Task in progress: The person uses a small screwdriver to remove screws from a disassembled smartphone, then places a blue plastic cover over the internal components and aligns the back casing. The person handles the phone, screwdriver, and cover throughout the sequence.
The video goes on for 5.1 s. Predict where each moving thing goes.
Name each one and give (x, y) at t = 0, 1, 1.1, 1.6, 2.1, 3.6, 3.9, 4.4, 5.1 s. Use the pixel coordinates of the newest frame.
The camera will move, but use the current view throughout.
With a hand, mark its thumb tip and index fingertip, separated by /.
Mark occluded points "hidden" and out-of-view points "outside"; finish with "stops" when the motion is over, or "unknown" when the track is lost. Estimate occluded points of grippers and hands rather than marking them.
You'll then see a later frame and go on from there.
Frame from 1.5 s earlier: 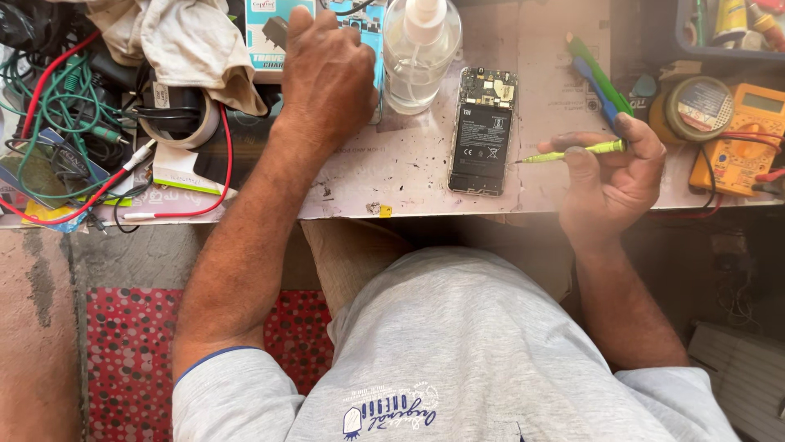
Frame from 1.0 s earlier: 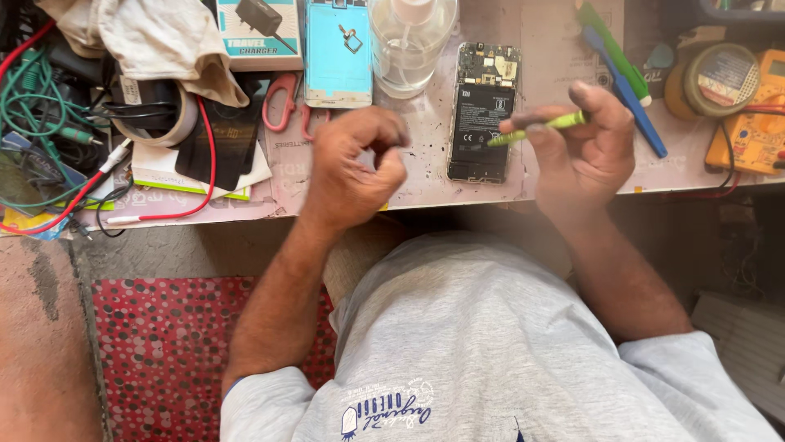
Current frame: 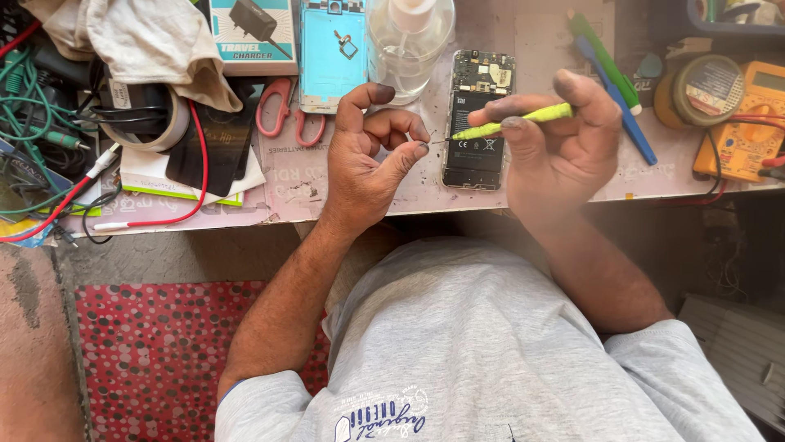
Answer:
yellow-green screwdriver: (509, 124) (481, 143) (482, 142) (483, 140) (533, 124) (530, 71) (548, 59) (578, 75) (569, 69)
left hand: (422, 145)/(391, 95) (402, 152)/(384, 108) (402, 153)/(382, 108) (403, 150)/(376, 111) (417, 154)/(394, 118) (477, 202)/(475, 141) stops
right hand: (514, 129)/(556, 86) (484, 139)/(531, 114) (484, 139)/(530, 114) (487, 136)/(534, 117) (539, 126)/(590, 103) (524, 79)/(556, 45) (551, 65)/(587, 31) (580, 82)/(623, 49) (566, 76)/(600, 39)

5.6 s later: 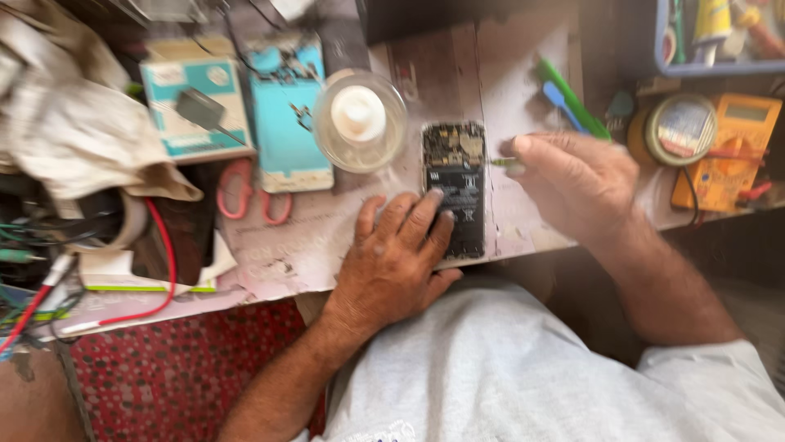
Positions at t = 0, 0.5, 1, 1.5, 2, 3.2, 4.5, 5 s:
yellow-green screwdriver: (505, 162) (514, 172) (513, 180) (508, 171) (513, 174) (520, 167) (571, 177) (571, 177)
left hand: (457, 276)/(446, 215) (460, 278)/(448, 216) (458, 279)/(448, 219) (457, 278)/(446, 219) (458, 276)/(446, 217) (459, 275)/(445, 216) (296, 117)/(299, 112) (289, 131)/(299, 126)
right hand: (504, 160)/(518, 138) (518, 167)/(526, 150) (509, 176)/(514, 151) (513, 161)/(516, 141) (513, 163)/(521, 140) (498, 157)/(513, 133) (473, 192)/(484, 171) (509, 193)/(529, 179)

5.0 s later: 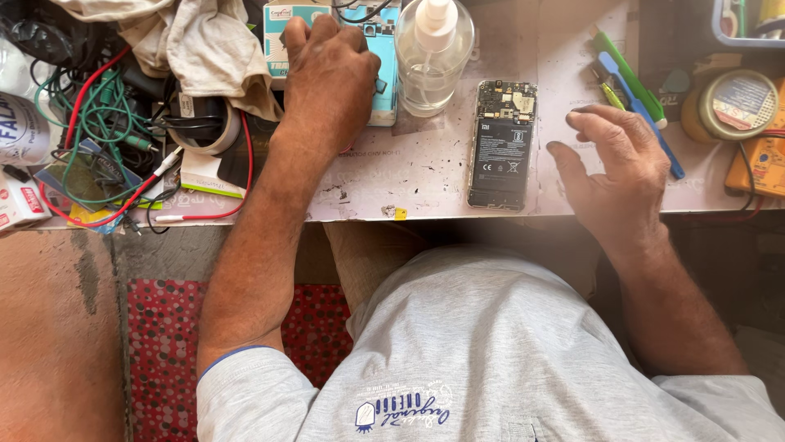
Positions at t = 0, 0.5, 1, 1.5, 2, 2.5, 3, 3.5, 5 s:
opened smartphone with black battery: (503, 144) (503, 144) (503, 144) (503, 144) (503, 144) (504, 144) (497, 134) (498, 128) (504, 130)
small blue and black phone component: (379, 86) (379, 86) (376, 104) (436, 150) (510, 142) (528, 110) (518, 109) (519, 107) (506, 113)
left hand: (359, 73)/(369, 71) (359, 92)/(370, 89) (356, 96)/(372, 93) (433, 152)/(422, 145) (492, 175)/(481, 143) (487, 164)/(474, 144) (483, 137)/(480, 108) (488, 141)/(480, 112) (488, 145)/(468, 131)
right hand: (552, 144)/(573, 125) (498, 166)/(509, 142) (461, 171)/(470, 141) (450, 169)/(453, 139) (522, 149)/(522, 129) (536, 115)/(532, 100) (526, 114)/(525, 102) (526, 112)/(526, 101) (516, 117)/(531, 99)

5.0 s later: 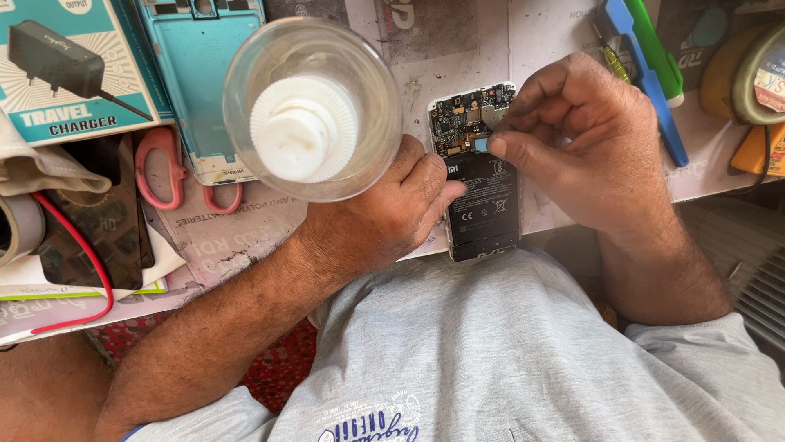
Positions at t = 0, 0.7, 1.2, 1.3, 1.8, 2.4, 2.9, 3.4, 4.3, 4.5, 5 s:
left hand: (455, 194)/(425, 180) (457, 196)/(439, 152) (456, 197)/(448, 155) (455, 195)/(453, 150) (453, 195)/(450, 150) (454, 194)/(449, 150) (456, 199)/(447, 157) (452, 192)/(445, 155) (456, 195)/(448, 155) (454, 193)/(445, 153) (455, 198)/(436, 162)
right hand: (496, 139)/(521, 115) (491, 138)/(520, 111) (495, 135)/(523, 106) (493, 133)/(521, 104) (489, 132)/(520, 110) (517, 132)/(532, 129) (486, 156)/(493, 126) (482, 146)/(485, 124) (486, 153)/(490, 124) (476, 150)/(473, 139) (473, 150)/(462, 139)

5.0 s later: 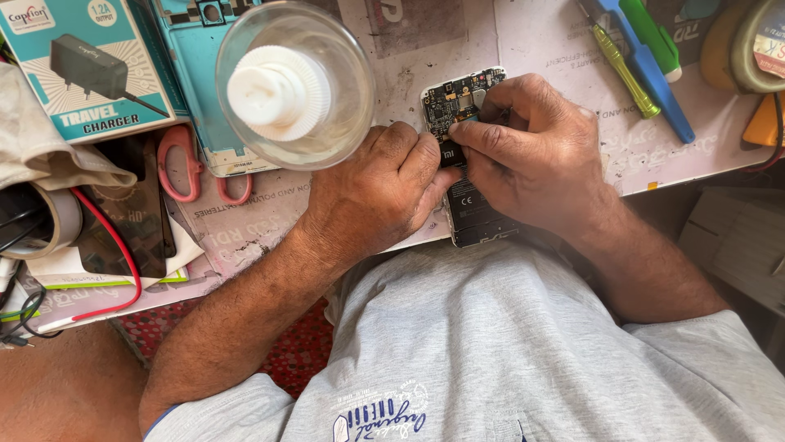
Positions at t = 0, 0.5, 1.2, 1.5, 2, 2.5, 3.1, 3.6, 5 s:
left hand: (452, 181)/(431, 146) (451, 179)/(430, 153) (448, 177)/(441, 134) (449, 176)/(444, 134) (448, 176)/(443, 133) (448, 180)/(438, 137) (448, 179)/(436, 140) (448, 181)/(435, 141) (450, 186)/(422, 150)
right hand: (466, 133)/(454, 122) (467, 137)/(452, 127) (507, 117)/(507, 111) (505, 119)/(503, 113) (473, 144)/(482, 107) (471, 138)/(486, 117) (464, 144)/(480, 130) (475, 130)/(469, 113) (483, 113)/(503, 80)

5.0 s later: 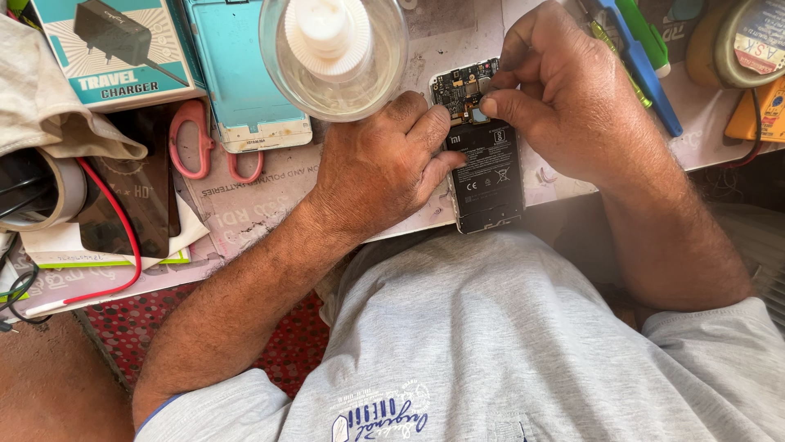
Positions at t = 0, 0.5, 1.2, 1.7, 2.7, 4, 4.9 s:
opened smartphone with black battery: (480, 146) (478, 147) (479, 147) (478, 145) (479, 145) (479, 185) (479, 185)
light blue phone back cover: (248, 64) (248, 64) (248, 64) (248, 64) (248, 64) (244, 99) (344, 254)
left hand: (460, 169)/(434, 131) (461, 169)/(435, 129) (460, 166)/(452, 119) (459, 162)/(451, 118) (460, 159)/(451, 117) (293, 197)/(287, 182) (377, 343)/(345, 321)
right hand: (493, 96)/(513, 63) (489, 98)/(512, 62) (488, 97)/(515, 64) (490, 94)/(516, 62) (512, 112)/(534, 92) (468, 204)/(469, 175) (387, 274)/(385, 280)

